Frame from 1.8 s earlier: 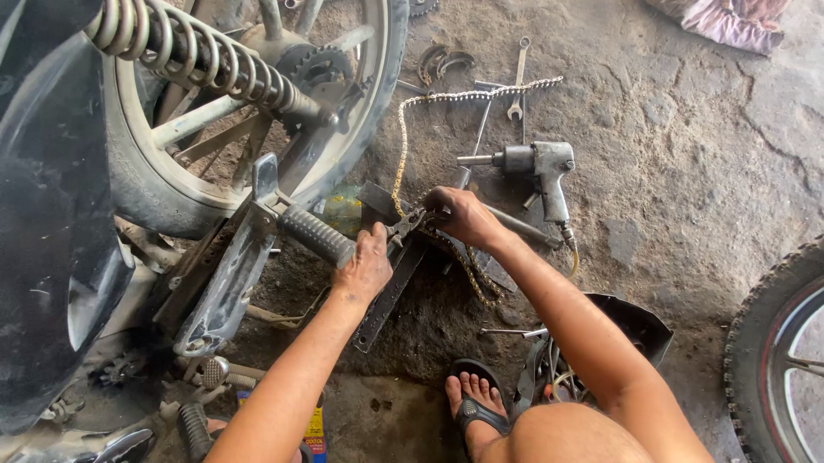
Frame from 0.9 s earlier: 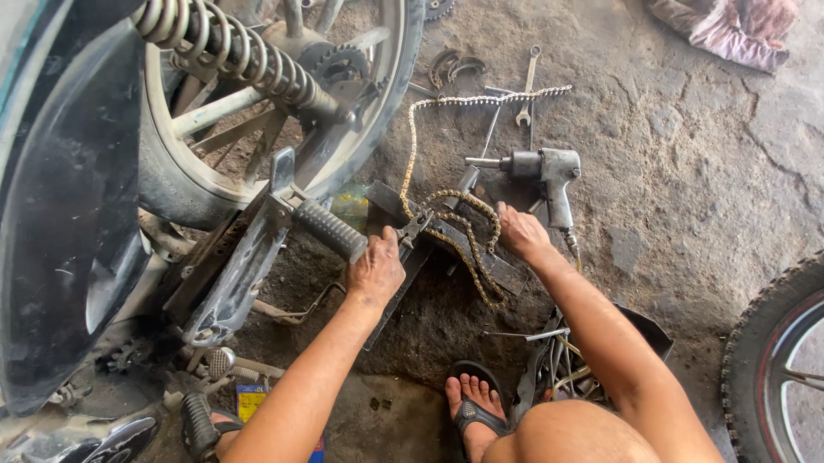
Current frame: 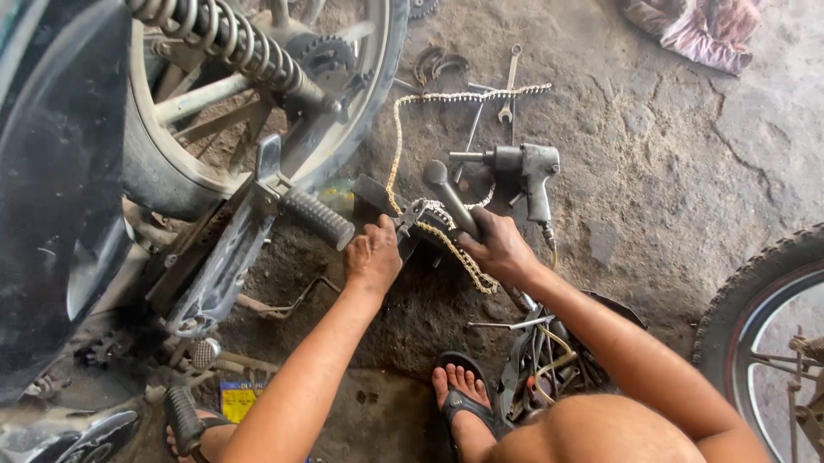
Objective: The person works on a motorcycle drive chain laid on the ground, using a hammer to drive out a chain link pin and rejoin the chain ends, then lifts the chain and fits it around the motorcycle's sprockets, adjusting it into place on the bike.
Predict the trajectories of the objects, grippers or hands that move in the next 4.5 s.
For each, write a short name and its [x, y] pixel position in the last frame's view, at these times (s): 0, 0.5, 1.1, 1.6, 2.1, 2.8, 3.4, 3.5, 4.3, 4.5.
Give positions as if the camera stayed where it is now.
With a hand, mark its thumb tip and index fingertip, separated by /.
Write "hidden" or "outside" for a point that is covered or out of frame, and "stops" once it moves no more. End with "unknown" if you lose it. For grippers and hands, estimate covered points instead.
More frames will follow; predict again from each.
gold motorcycle drive chain: [395, 206] [396, 196] [397, 198] [399, 198] [398, 196] [400, 195] [398, 189] [398, 189] [389, 207] [393, 189]
steel hammer with pipe handle: [461, 216] [516, 203] [487, 190] stops
locking pliers holding a pin punch: [406, 223] [406, 215] [406, 219] [395, 229] [397, 226] [448, 284] [392, 218] [404, 210] [399, 232] [379, 225]
left hand: [381, 236]/[380, 234] [380, 234]/[379, 223] [385, 242]/[378, 218] [388, 255]/[377, 243] [413, 238]/[407, 245] [473, 294]/[465, 307] [393, 227]/[383, 206] [403, 223]/[402, 194] [386, 251]/[384, 230] [376, 243]/[371, 227]
right hand: [458, 235]/[470, 231] [507, 220]/[524, 212] [446, 223]/[437, 202] [422, 246]/[434, 226] [441, 217]/[441, 193] [438, 224]/[433, 199] [434, 230]/[430, 199] [435, 230]/[431, 199] [431, 224]/[431, 202] [429, 224]/[429, 204]

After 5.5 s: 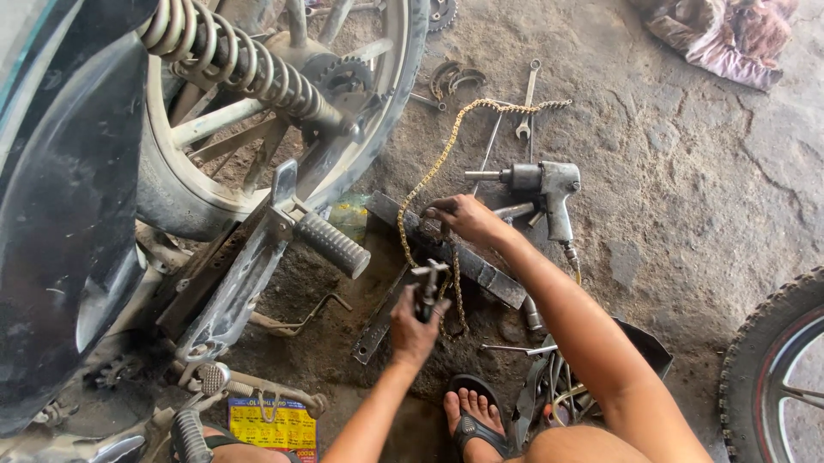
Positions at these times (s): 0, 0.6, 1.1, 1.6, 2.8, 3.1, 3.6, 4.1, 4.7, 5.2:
gold motorcycle drive chain: [402, 225] [403, 220] [400, 205] [415, 214] [386, 199] [387, 190] [379, 193] [374, 195] stops
steel hammer with pipe handle: [515, 219] [515, 219] [515, 219] [515, 219] [515, 219] [515, 219] [519, 249] [484, 247] [415, 285] [404, 279]
locking pliers holding a pin punch: [427, 291] [406, 265] [364, 207] [384, 189] [412, 239] stops
left hand: [444, 301]/[425, 294] [409, 286]/[398, 276] [391, 228]/[368, 211] [395, 216]/[380, 208] [398, 263]/[386, 240] [358, 276]/[368, 261] [353, 280]/[373, 258] [358, 275]/[376, 260] [377, 272]/[387, 243] [370, 278]/[388, 257]
right hand: [430, 214]/[423, 212] [437, 213]/[437, 215] [453, 221]/[450, 215] [448, 217]/[449, 210] [455, 227]/[457, 215] [466, 217]/[461, 209] [508, 255]/[522, 248] [503, 262]/[506, 255] [476, 282]/[491, 273] [470, 286]/[485, 274]

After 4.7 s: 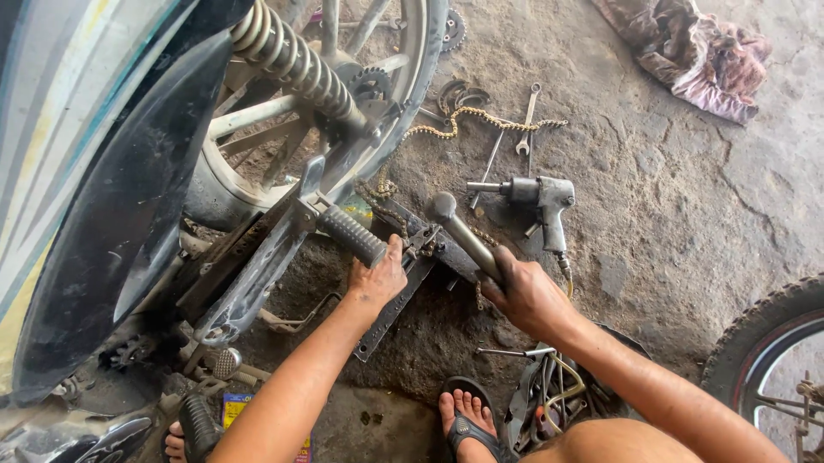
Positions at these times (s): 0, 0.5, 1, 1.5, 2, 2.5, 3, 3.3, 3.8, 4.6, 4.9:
steel hammer with pipe handle: [474, 247] [460, 251] [477, 225] [537, 220] [534, 211] [545, 206] [545, 206] [545, 206] [545, 206] [545, 206] [536, 231]
locking pliers holding a pin punch: [416, 246] [417, 245] [423, 247] [392, 271] [411, 239] [401, 227] [400, 229] [411, 245] [413, 239] stops
left hand: [381, 273]/[392, 246] [374, 280]/[392, 260] [396, 270]/[396, 238] [393, 281]/[385, 268] [413, 252]/[400, 221] [405, 244]/[378, 221] [404, 249]/[380, 227] [405, 263]/[390, 242] [405, 257]/[390, 230] [392, 261]/[388, 240] [374, 274]/[379, 260]
right hand: [483, 283]/[497, 274] [476, 287]/[490, 276] [496, 260]/[509, 230] [521, 268]/[529, 270] [518, 244]/[524, 221] [468, 249]/[477, 248] [458, 263]/[465, 253] [455, 265]/[460, 256] [450, 267]/[458, 257] [482, 239]/[489, 240] [505, 256]/[526, 247]

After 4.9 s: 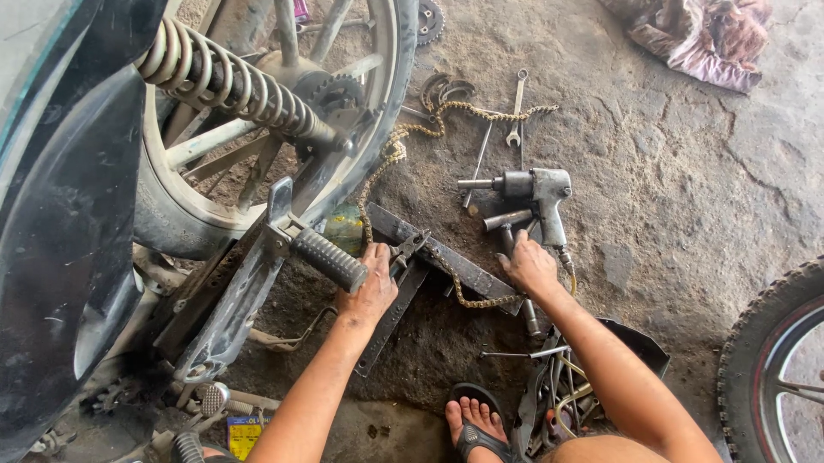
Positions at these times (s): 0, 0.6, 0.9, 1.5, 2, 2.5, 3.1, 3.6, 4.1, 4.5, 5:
steel hammer with pipe handle: [514, 255] [518, 253] [523, 247] [504, 225] [462, 255] [459, 257] [456, 258] [453, 255] [468, 249] [466, 265] [497, 237]
locking pliers holding a pin punch: [406, 251] [405, 253] [405, 252] [403, 253] [407, 252] [404, 253] [405, 254] [406, 254] [405, 250] [403, 252] [407, 268]
left hand: [365, 288]/[369, 274] [382, 272]/[377, 260] [382, 273]/[377, 255] [382, 278]/[374, 267] [378, 282]/[375, 272] [371, 284]/[372, 267] [386, 273]/[379, 260] [367, 287]/[373, 271] [361, 286]/[367, 274] [358, 288]/[364, 275] [413, 283]/[405, 283]
right hand: [501, 258]/[522, 247] [507, 257]/[524, 250] [515, 247]/[525, 246] [492, 255]/[487, 211] [470, 276]/[473, 248] [464, 280]/[472, 263] [459, 282]/[466, 262] [458, 283]/[470, 269] [468, 283]/[474, 255] [473, 296]/[486, 285] [506, 259]/[518, 255]

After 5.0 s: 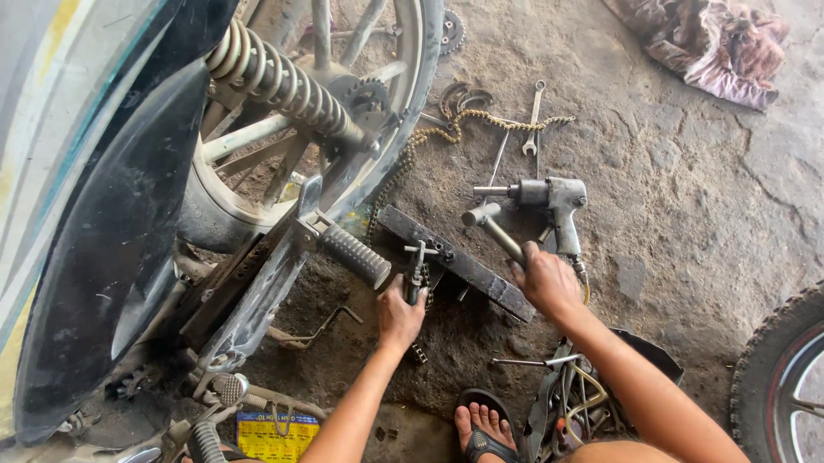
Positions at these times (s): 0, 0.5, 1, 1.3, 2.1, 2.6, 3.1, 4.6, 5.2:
gold motorcycle drive chain: [381, 203] [380, 199] [391, 245] [387, 235] [400, 251] [404, 251] [402, 251] [436, 237] [429, 237]
steel hammer with pipe handle: [507, 244] [501, 216] stops
locking pliers holding a pin punch: [416, 273] [387, 248] [435, 282] [436, 278] [476, 280] [482, 284] [489, 269] [403, 265] [413, 278]
left hand: [422, 288]/[414, 288] [386, 275]/[371, 255] [435, 289]/[422, 283] [438, 290]/[427, 282] [473, 291]/[462, 276] [473, 293]/[465, 279] [485, 284]/[473, 267] [409, 280]/[392, 269] [409, 292]/[396, 268]
right hand: [516, 266]/[528, 262] [416, 305]/[438, 295] [464, 212]/[460, 215] [448, 206]/[445, 205] [434, 214]/[431, 225] [432, 218]/[437, 233] [450, 219]/[450, 212] [470, 261]/[469, 250] [473, 236]/[466, 228]

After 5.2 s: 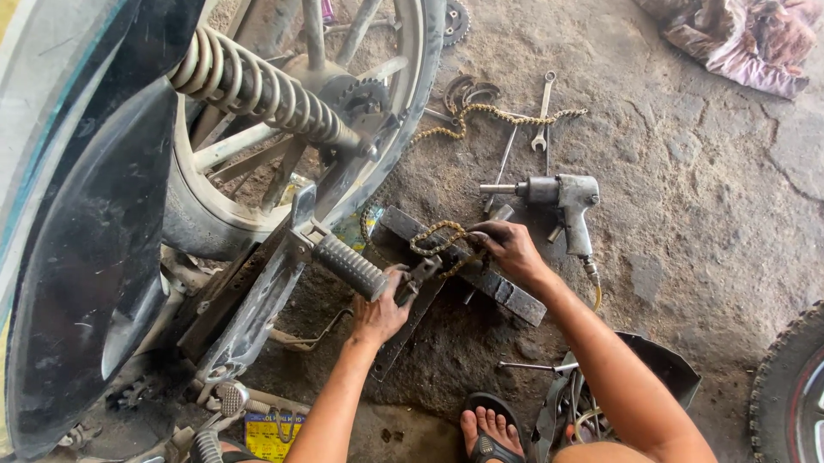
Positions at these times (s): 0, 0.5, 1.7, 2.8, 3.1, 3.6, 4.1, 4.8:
gold motorcycle drive chain: [431, 238] [428, 238] [428, 221] [421, 220] [416, 189] [402, 218] [411, 232] [407, 233]
locking pliers holding a pin punch: [416, 279] [446, 325] [417, 259] [412, 270] [427, 230] [410, 257] [429, 282] [416, 261]
left hand: [412, 293]/[398, 269] [423, 328]/[427, 310] [415, 281]/[395, 255] [407, 285]/[398, 265] [414, 238]/[419, 217] [409, 274]/[406, 265] [428, 290]/[416, 282] [411, 277]/[392, 253]
right hand: [476, 237]/[469, 229] [471, 243]/[468, 228] [451, 255]/[443, 243] [456, 257]/[451, 236] [454, 261]/[449, 240] [453, 256]/[451, 237] [457, 255]/[449, 238] [468, 252]/[465, 229]

